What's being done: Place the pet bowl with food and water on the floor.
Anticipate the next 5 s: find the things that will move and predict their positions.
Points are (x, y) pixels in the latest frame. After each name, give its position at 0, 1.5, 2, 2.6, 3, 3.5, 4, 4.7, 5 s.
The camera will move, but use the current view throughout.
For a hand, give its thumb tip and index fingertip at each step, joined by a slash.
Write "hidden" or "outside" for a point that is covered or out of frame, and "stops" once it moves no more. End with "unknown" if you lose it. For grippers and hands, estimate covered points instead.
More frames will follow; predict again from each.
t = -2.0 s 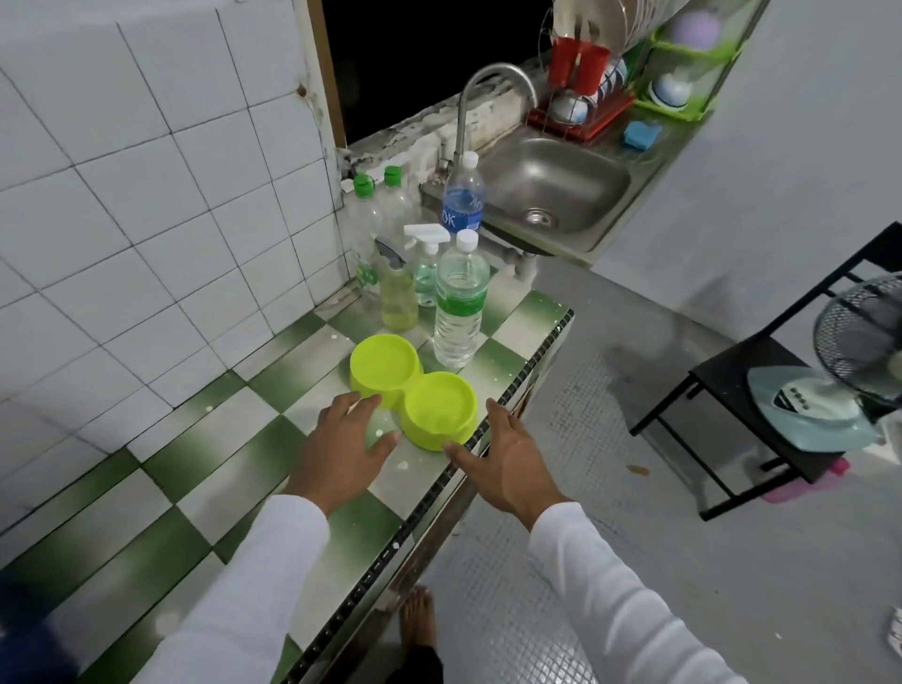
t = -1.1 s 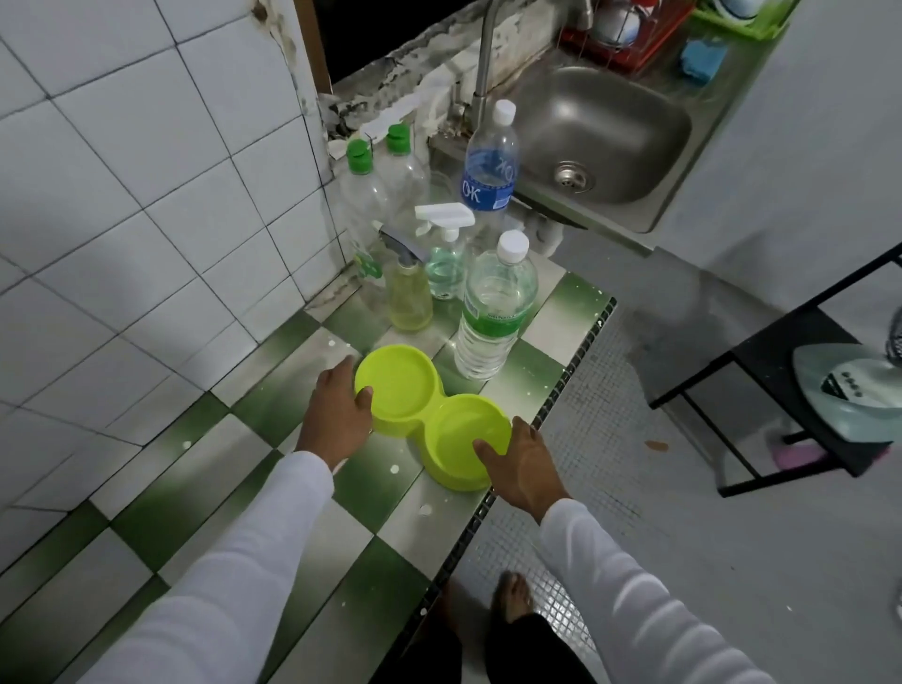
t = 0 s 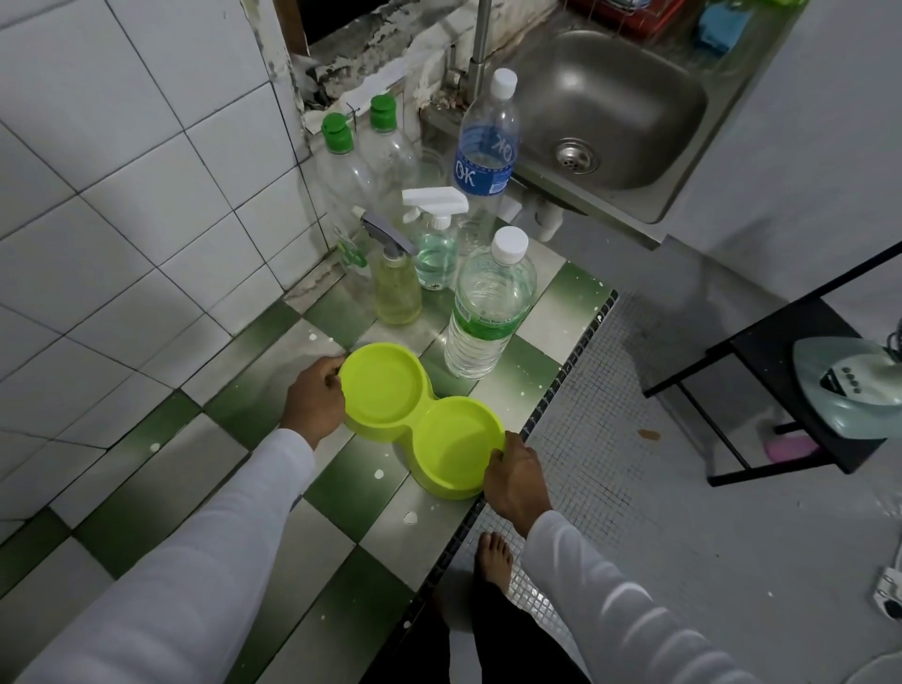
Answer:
lime green double pet bowl: (420, 417) (367, 443) (303, 511) outside outside hidden hidden hidden hidden
left hand: (331, 382)/(348, 367) (192, 460)/(221, 456) (73, 626)/(129, 603) outside unknown
right hand: (497, 451)/(500, 445) (486, 375)/(477, 350) (415, 381)/(395, 364) (193, 561)/(158, 553) outside unknown

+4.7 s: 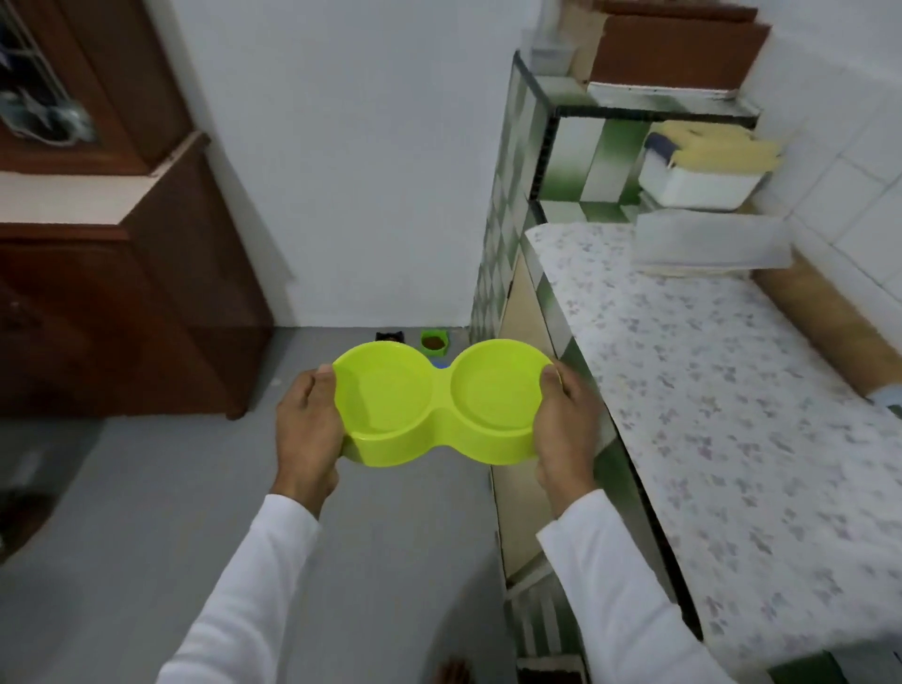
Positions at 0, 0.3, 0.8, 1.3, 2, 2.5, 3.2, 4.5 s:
lime green double pet bowl: (441, 398) (426, 358) (382, 288) (337, 232) (320, 195) (308, 195) (309, 242) (327, 337)
left hand: (324, 365)/(343, 382) (316, 342)/(337, 359) (292, 285)/(309, 295) (261, 236)/(275, 239) (254, 203)/(266, 211) (250, 207)/(255, 210) (264, 256)/(271, 261) (299, 353)/(301, 354)
right hand: (551, 370)/(541, 354) (517, 328)/(511, 316) (459, 267)/(455, 261) (403, 222)/(400, 216) (371, 187)/(366, 182) (352, 189)/(344, 180) (341, 233)/(335, 227) (343, 323)/(338, 319)

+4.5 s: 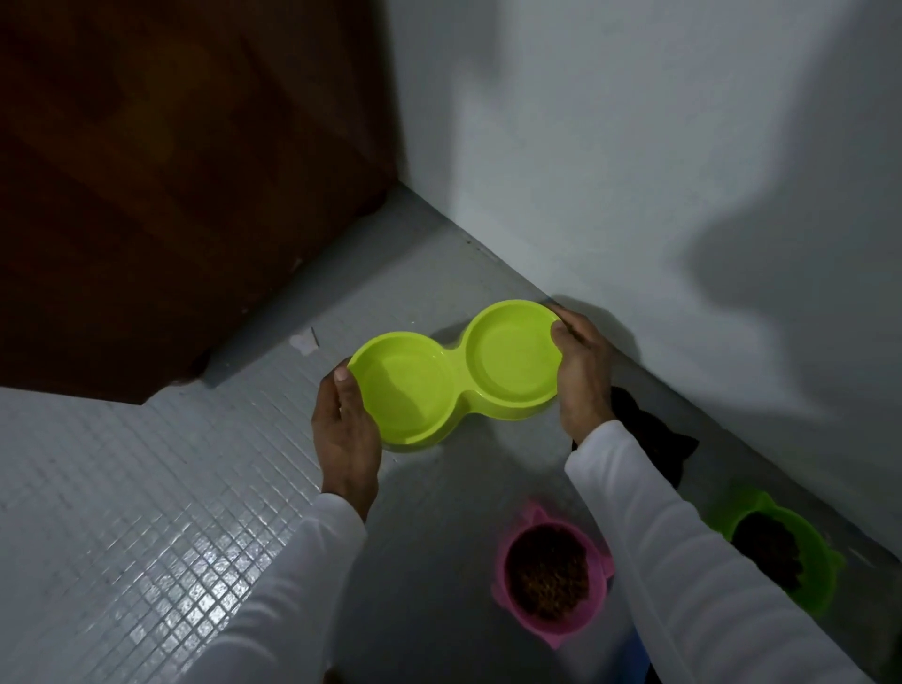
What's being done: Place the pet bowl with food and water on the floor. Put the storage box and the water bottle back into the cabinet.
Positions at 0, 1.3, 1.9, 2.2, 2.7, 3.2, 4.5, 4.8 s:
lime green double pet bowl: (457, 374) (424, 376) (424, 378) (425, 379) (420, 388) stops
left hand: (337, 369)/(357, 360) (350, 406)/(350, 398) (352, 415)/(352, 411) (357, 414)/(341, 411) (381, 422)/(345, 418) (391, 480)/(363, 452) unknown
right hand: (551, 328)/(544, 307) (493, 320)/(485, 302) (493, 327)/(486, 302) (490, 328)/(494, 307) (494, 363)/(520, 341) (520, 472)/(538, 428) unknown

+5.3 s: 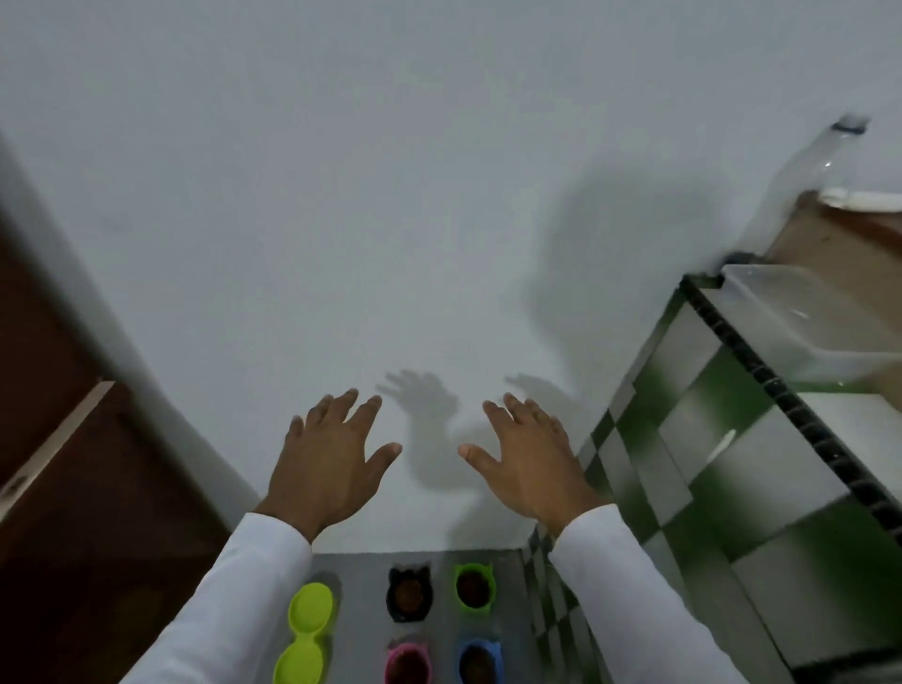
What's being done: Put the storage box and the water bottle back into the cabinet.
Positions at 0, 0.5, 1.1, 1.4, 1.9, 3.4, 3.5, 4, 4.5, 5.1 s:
left hand: (396, 435)/(375, 387) (480, 532)/(476, 461) outside outside unknown
right hand: (464, 440)/(489, 396) (536, 569)/(591, 522) outside outside unknown

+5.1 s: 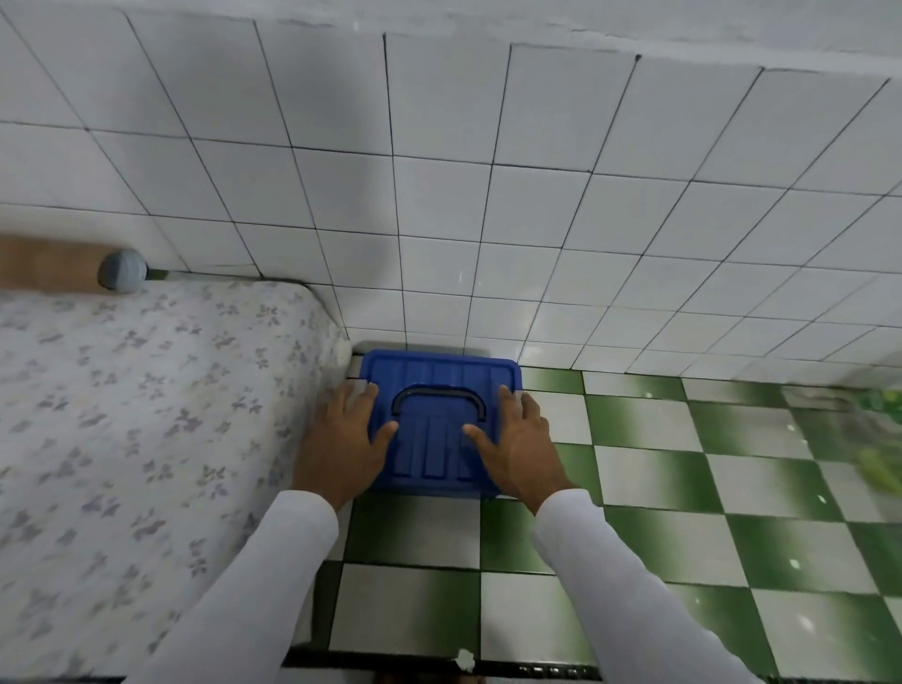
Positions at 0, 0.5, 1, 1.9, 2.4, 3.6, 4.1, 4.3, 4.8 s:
blue storage box with black handle: (435, 422) (435, 422) (437, 421) (433, 456) (439, 546) outside outside outside outside
left hand: (393, 421)/(369, 384) (391, 406)/(370, 374) (389, 402)/(369, 367) (373, 435)/(355, 393) (372, 535)/(349, 479) outside outside outside outside/(382, 681)
right hand: (466, 424)/(506, 383) (475, 414)/(506, 380) (485, 408)/(508, 378) (490, 452)/(518, 417) (514, 547)/(540, 498) outside outside outside outside

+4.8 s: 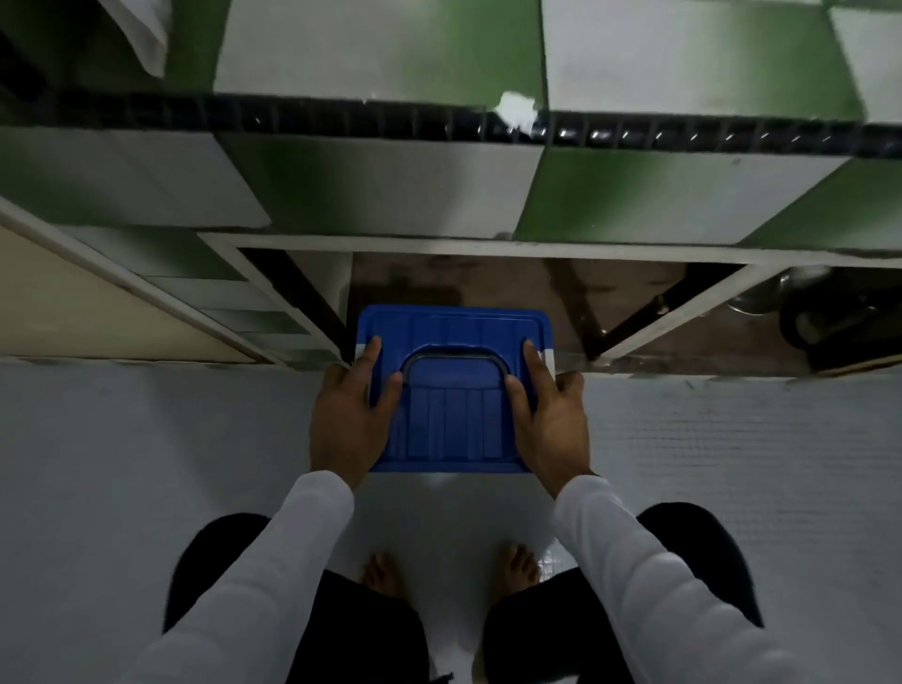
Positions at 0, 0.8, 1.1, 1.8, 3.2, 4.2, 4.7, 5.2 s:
blue storage box with black handle: (454, 388) (437, 369) (432, 346) (429, 312) (442, 298) stops
left hand: (395, 376)/(372, 338) (404, 337)/(385, 313) (406, 319)/(387, 298) (399, 290)/(381, 271) (415, 321)/(400, 301) (398, 424)/(361, 375) (422, 59)/outside unknown
right hand: (514, 374)/(535, 337) (481, 341)/(500, 319) (479, 322)/(496, 301) (476, 288)/(487, 274) (465, 318)/(483, 291) (525, 449)/(542, 381) (845, 161)/(826, 53) unknown

